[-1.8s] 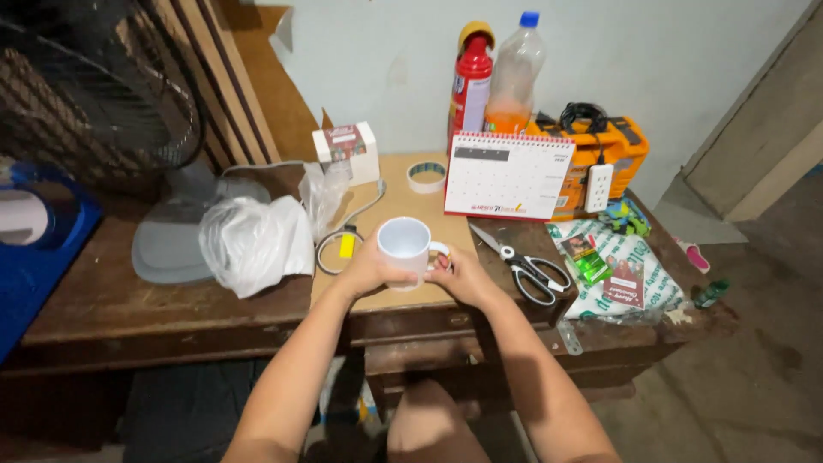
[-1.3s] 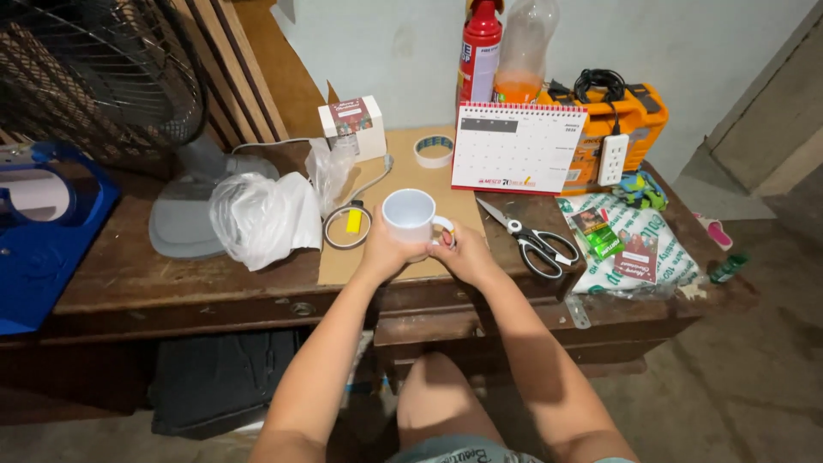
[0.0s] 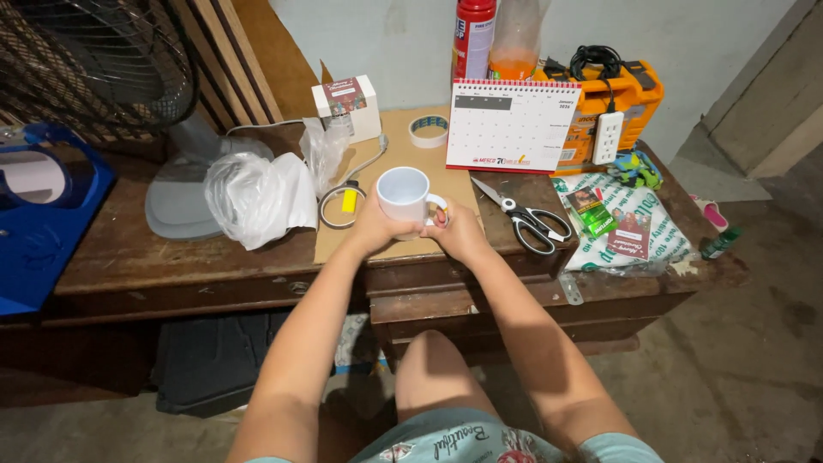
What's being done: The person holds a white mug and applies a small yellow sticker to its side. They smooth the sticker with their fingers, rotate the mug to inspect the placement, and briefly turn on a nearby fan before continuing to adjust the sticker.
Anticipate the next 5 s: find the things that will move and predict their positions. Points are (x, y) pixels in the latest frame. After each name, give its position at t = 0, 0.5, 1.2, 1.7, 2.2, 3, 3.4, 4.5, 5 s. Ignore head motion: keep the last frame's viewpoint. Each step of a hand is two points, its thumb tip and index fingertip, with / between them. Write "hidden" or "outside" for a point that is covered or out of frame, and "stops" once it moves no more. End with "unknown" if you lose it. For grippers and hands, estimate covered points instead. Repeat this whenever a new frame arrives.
right hand: (418, 235)/(443, 222) (441, 223)/(459, 207) (447, 216)/(452, 217) (443, 225)/(456, 221) (459, 209)/(441, 220) (457, 215)/(455, 215) (443, 225)/(442, 227) stops

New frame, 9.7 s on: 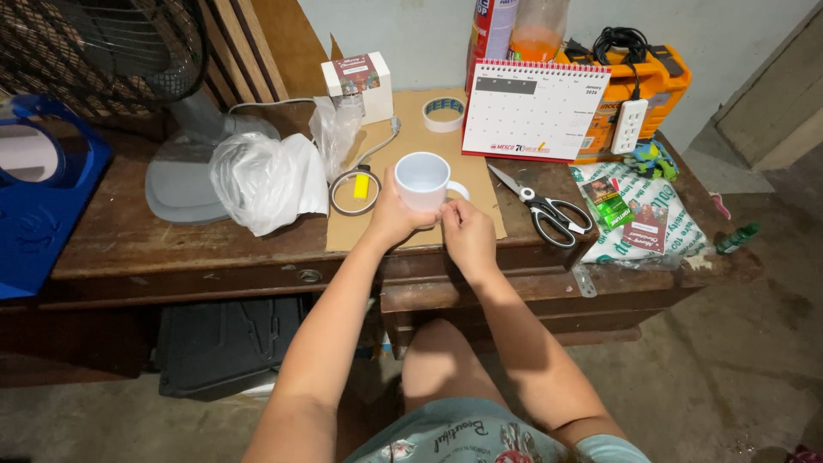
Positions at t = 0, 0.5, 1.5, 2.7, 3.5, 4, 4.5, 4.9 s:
right hand: (444, 207)/(444, 213) (451, 209)/(447, 215) (437, 208)/(467, 188) (451, 211)/(455, 207) (448, 211)/(449, 213) stops

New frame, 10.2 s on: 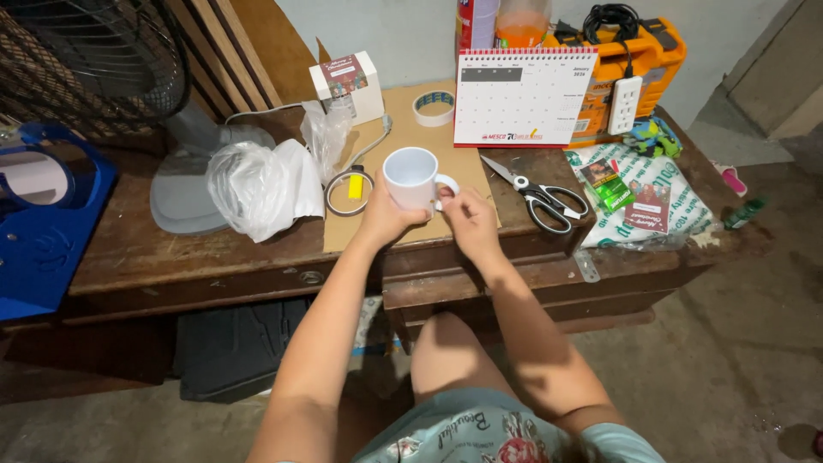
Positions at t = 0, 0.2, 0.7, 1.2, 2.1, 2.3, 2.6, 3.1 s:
white mug: (411, 180) (417, 192) (433, 214) (429, 233) (426, 228) (424, 226) (428, 225) (433, 231)
small yellow sticker: hidden (435, 210) (445, 231) (455, 241) (457, 237) (457, 236) hidden hidden
left hand: (434, 215)/(397, 169) (438, 220)/(411, 169) (470, 242)/(435, 190) (412, 216)/(441, 201) (425, 211)/(432, 192) (410, 194)/(430, 181) (404, 193)/(424, 176) (402, 191)/(426, 169)
right hand: (443, 200)/(445, 212) (461, 189)/(468, 183) (474, 204)/(491, 204) (492, 210)/(510, 209) (470, 211)/(497, 195) (465, 207)/(494, 194) (470, 197)/(492, 194) (477, 190)/(493, 202)

